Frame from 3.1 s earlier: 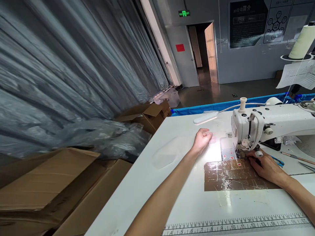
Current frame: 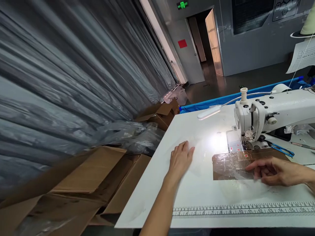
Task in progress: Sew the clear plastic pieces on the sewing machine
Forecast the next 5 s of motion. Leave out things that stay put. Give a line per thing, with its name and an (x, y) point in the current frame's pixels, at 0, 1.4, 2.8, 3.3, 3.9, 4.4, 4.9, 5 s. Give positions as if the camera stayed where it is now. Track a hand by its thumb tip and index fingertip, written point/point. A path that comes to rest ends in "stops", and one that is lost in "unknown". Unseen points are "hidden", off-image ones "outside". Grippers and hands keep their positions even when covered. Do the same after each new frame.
clear plastic piece: (207, 161) (275, 210) (241, 163) (240, 166) (252, 174) (243, 159) (237, 168) (235, 168)
left hand: (192, 148)/(189, 144) (268, 208)/(274, 202) (227, 146)/(224, 151) (225, 144)/(221, 151) (238, 171)/(235, 167) (235, 140)/(234, 143) (231, 149)/(232, 152) (234, 160)/(232, 152)
right hand: (259, 183)/(245, 172) (296, 205)/(293, 210) (246, 148)/(252, 153) (248, 145)/(251, 155) (269, 173)/(271, 171) (258, 154)/(267, 156) (231, 157)/(231, 158) (231, 157)/(229, 157)

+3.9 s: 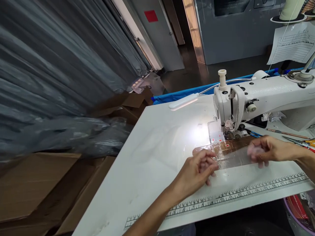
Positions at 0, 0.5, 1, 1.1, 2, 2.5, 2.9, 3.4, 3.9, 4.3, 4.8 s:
clear plastic piece: (232, 164) (224, 150) (218, 160) (216, 160) (213, 155) (214, 155) (214, 156) (213, 155) (218, 156) (218, 150) (219, 151)
left hand: (219, 163)/(216, 159) (216, 131)/(216, 134) (211, 142)/(213, 144) (215, 153)/(213, 144) (207, 142)/(200, 135) (209, 146)/(202, 136) (209, 146)/(202, 137) (206, 142)/(203, 136) (223, 145)/(221, 142) (222, 143)/(223, 138) (223, 146)/(225, 139)
right hand: (248, 161)/(249, 158) (238, 143)/(246, 144) (212, 150)/(212, 150) (212, 149)/(210, 150) (230, 148)/(221, 144) (230, 149)/(222, 145) (231, 148)/(222, 146) (231, 156)/(223, 155) (233, 152)/(224, 153) (233, 149)/(224, 148) (233, 150)/(224, 150)

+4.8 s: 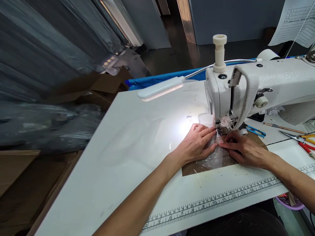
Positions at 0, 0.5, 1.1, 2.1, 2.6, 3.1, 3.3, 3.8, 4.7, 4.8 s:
clear plastic piece: (212, 149) (212, 150) (214, 149) (216, 144) (208, 134) (212, 142) (212, 142) (214, 143) (211, 146) (211, 144)
left hand: (217, 144)/(219, 135) (218, 144)/(221, 136) (219, 144)/(220, 134) (219, 143)/(218, 137) (213, 137)/(215, 132) (219, 153)/(219, 154) (219, 152)/(219, 153) (219, 153)/(221, 154) (218, 161)/(220, 158) (217, 164)/(219, 160)
right hand: (228, 149)/(218, 148) (228, 149)/(219, 149) (229, 148)/(219, 148) (227, 146)/(218, 142) (237, 134)/(227, 136) (234, 138)/(226, 140) (233, 137)/(226, 140) (230, 139)/(223, 139) (229, 146)/(219, 142) (229, 145)/(219, 142)

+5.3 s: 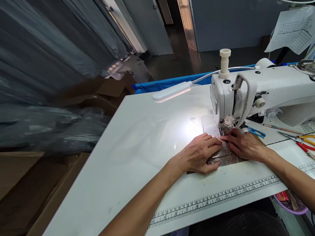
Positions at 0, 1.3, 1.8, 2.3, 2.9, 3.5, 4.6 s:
clear plastic piece: (213, 140) (210, 129) (208, 123) (193, 114) (178, 105) hidden hidden
left hand: (219, 161)/(222, 151) (221, 153)/(218, 136) (222, 148)/(218, 134) unknown
right hand: (227, 142)/(221, 138) (233, 132)/(231, 136) (234, 135)/(229, 137) (234, 138)/(229, 138) (233, 136)/(226, 133) (233, 137)/(225, 131) (230, 155)/(221, 150)

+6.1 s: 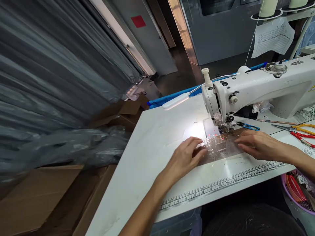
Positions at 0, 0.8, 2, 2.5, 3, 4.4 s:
clear plastic piece: (220, 149) (217, 152) (213, 142) (219, 144) (212, 148) (213, 148)
left hand: (204, 148)/(204, 144) (210, 143)/(206, 145) (197, 135)/(193, 132) (205, 145)/(211, 137) (209, 148)/(206, 136) (210, 145)/(207, 138)
right hand: (239, 144)/(235, 146) (233, 156)/(227, 152) (227, 130)/(231, 134) (222, 140)/(224, 139) (224, 144)/(218, 142) (232, 150)/(223, 152)

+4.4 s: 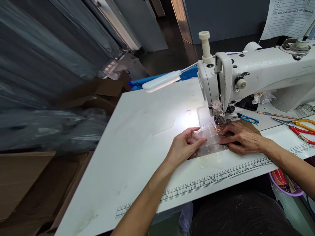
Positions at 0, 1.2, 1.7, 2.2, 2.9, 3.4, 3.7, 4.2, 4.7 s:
clear plastic piece: (208, 141) (211, 141) (213, 141) (210, 138) (211, 137) (212, 136) (213, 136) (214, 136) (211, 129)
left hand: (205, 138)/(201, 130) (211, 136)/(213, 135) (215, 139)/(214, 131) (213, 129)/(214, 123) (214, 133)/(214, 123) (216, 134)/(214, 122) (215, 134)/(213, 125) (215, 140)/(215, 134) (215, 137)/(214, 129)
right hand: (228, 144)/(218, 146) (226, 143)/(217, 143) (226, 143)/(217, 143) (223, 135)/(214, 133) stops

